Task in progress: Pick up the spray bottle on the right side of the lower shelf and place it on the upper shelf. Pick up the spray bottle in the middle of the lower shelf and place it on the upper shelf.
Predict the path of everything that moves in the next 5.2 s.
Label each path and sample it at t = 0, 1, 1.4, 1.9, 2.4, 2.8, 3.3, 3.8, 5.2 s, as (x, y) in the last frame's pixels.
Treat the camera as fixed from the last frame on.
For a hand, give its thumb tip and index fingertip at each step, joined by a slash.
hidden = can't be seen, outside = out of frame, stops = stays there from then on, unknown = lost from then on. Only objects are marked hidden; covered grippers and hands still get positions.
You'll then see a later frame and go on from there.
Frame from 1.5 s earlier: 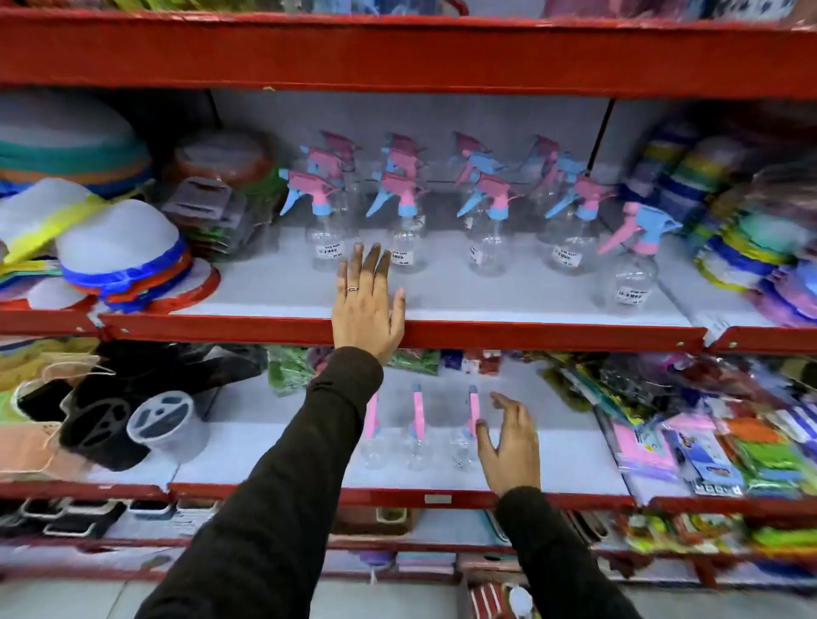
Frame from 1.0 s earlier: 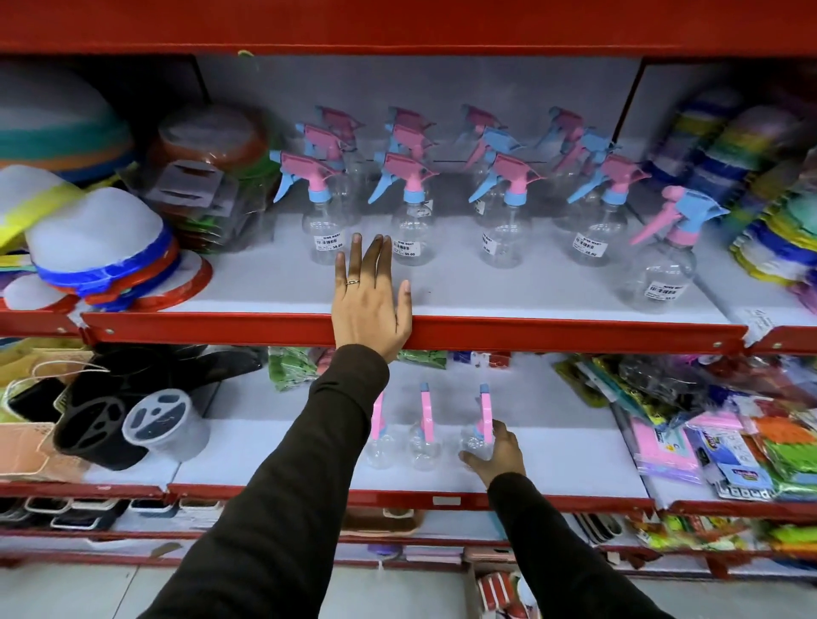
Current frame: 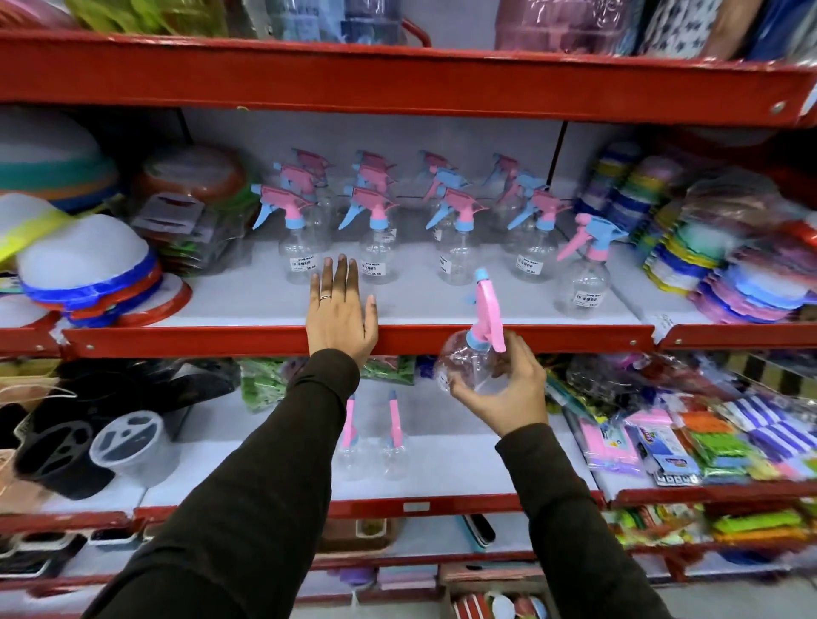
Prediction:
clear spray bottle with pink head: (474, 342) (470, 268) stops
clear spray bottle with pink head: (394, 443) (394, 443) (394, 443) (394, 443) (394, 443) (394, 443) (396, 434) (398, 417) (373, 269)
left hand: (369, 296)/(347, 265) (367, 297)/(347, 264) (364, 300)/(345, 263) (365, 299)/(346, 264) (362, 298)/(342, 259) (264, 293)/(243, 258) (260, 296)/(245, 264) stops
right hand: (452, 378)/(482, 342) (445, 282)/(491, 269) (457, 283)/(488, 259) (456, 288)/(483, 261) (451, 306)/(467, 295) (415, 418)/(414, 398) (373, 460)/(398, 436) (375, 442)/(403, 416) (355, 291)/(386, 265)

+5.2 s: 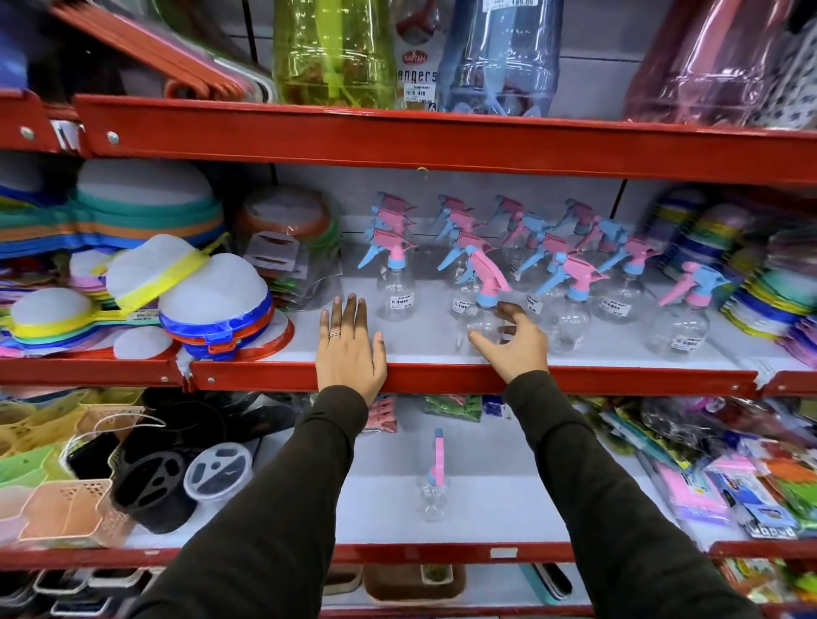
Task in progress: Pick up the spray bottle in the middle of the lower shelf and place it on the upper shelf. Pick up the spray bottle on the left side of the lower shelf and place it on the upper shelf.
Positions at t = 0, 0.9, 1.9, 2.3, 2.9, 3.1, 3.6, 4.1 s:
clear spray bottle with pink head: (434, 480) (434, 480) (434, 480) (436, 474) (413, 449) (419, 405) (405, 303) (401, 308)
left hand: (376, 334)/(357, 305) (376, 334)/(357, 304) (341, 338)/(327, 305) stops
right hand: (469, 331)/(493, 306) (468, 327)/(499, 305) (440, 489)/(454, 458) (413, 497)/(437, 477) (386, 483)/(419, 443) (391, 441)/(421, 403) (378, 325)/(413, 299) (385, 330)/(412, 302)

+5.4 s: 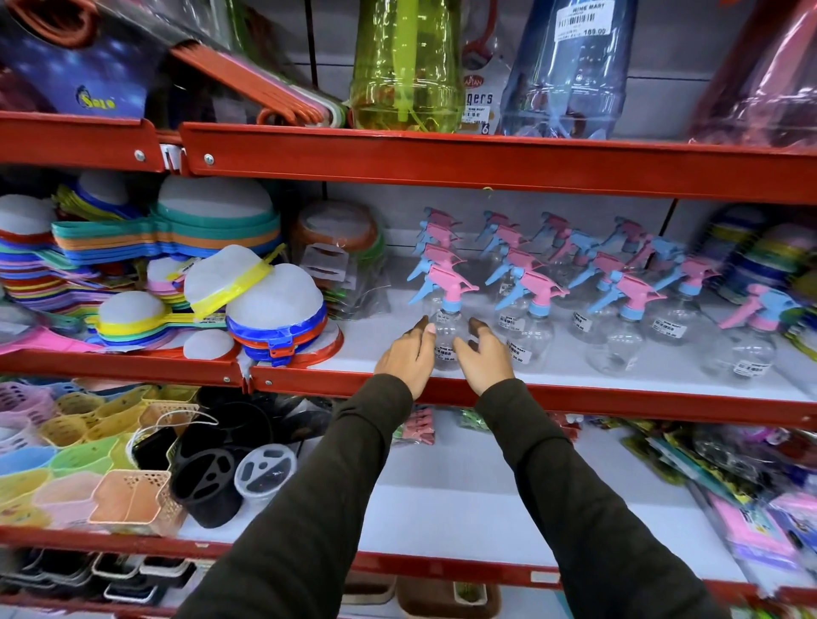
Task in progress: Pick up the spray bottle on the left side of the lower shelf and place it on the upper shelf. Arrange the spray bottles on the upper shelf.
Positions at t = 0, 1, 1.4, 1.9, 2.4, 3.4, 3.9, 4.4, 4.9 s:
clear spray bottle with blue head: (752, 338) (752, 338) (752, 338) (752, 338) (752, 338) (752, 338) (752, 338) (746, 340) (718, 336)
left hand: (429, 328)/(429, 336) (441, 346)/(444, 328) (517, 336)/(500, 325) (526, 335)/(511, 330) (543, 346)/(539, 329) (623, 340)/(615, 346) (673, 360)/(659, 341) (757, 362)/(720, 344) (736, 359)/(700, 349)
right hand: (455, 338)/(471, 320) (509, 353)/(508, 326) (550, 346)/(560, 324) (552, 350)/(555, 327) (607, 359)/(602, 335) (652, 358)/(648, 330) (732, 368)/(726, 339) (785, 363)/(781, 340) (757, 362)/(744, 339)

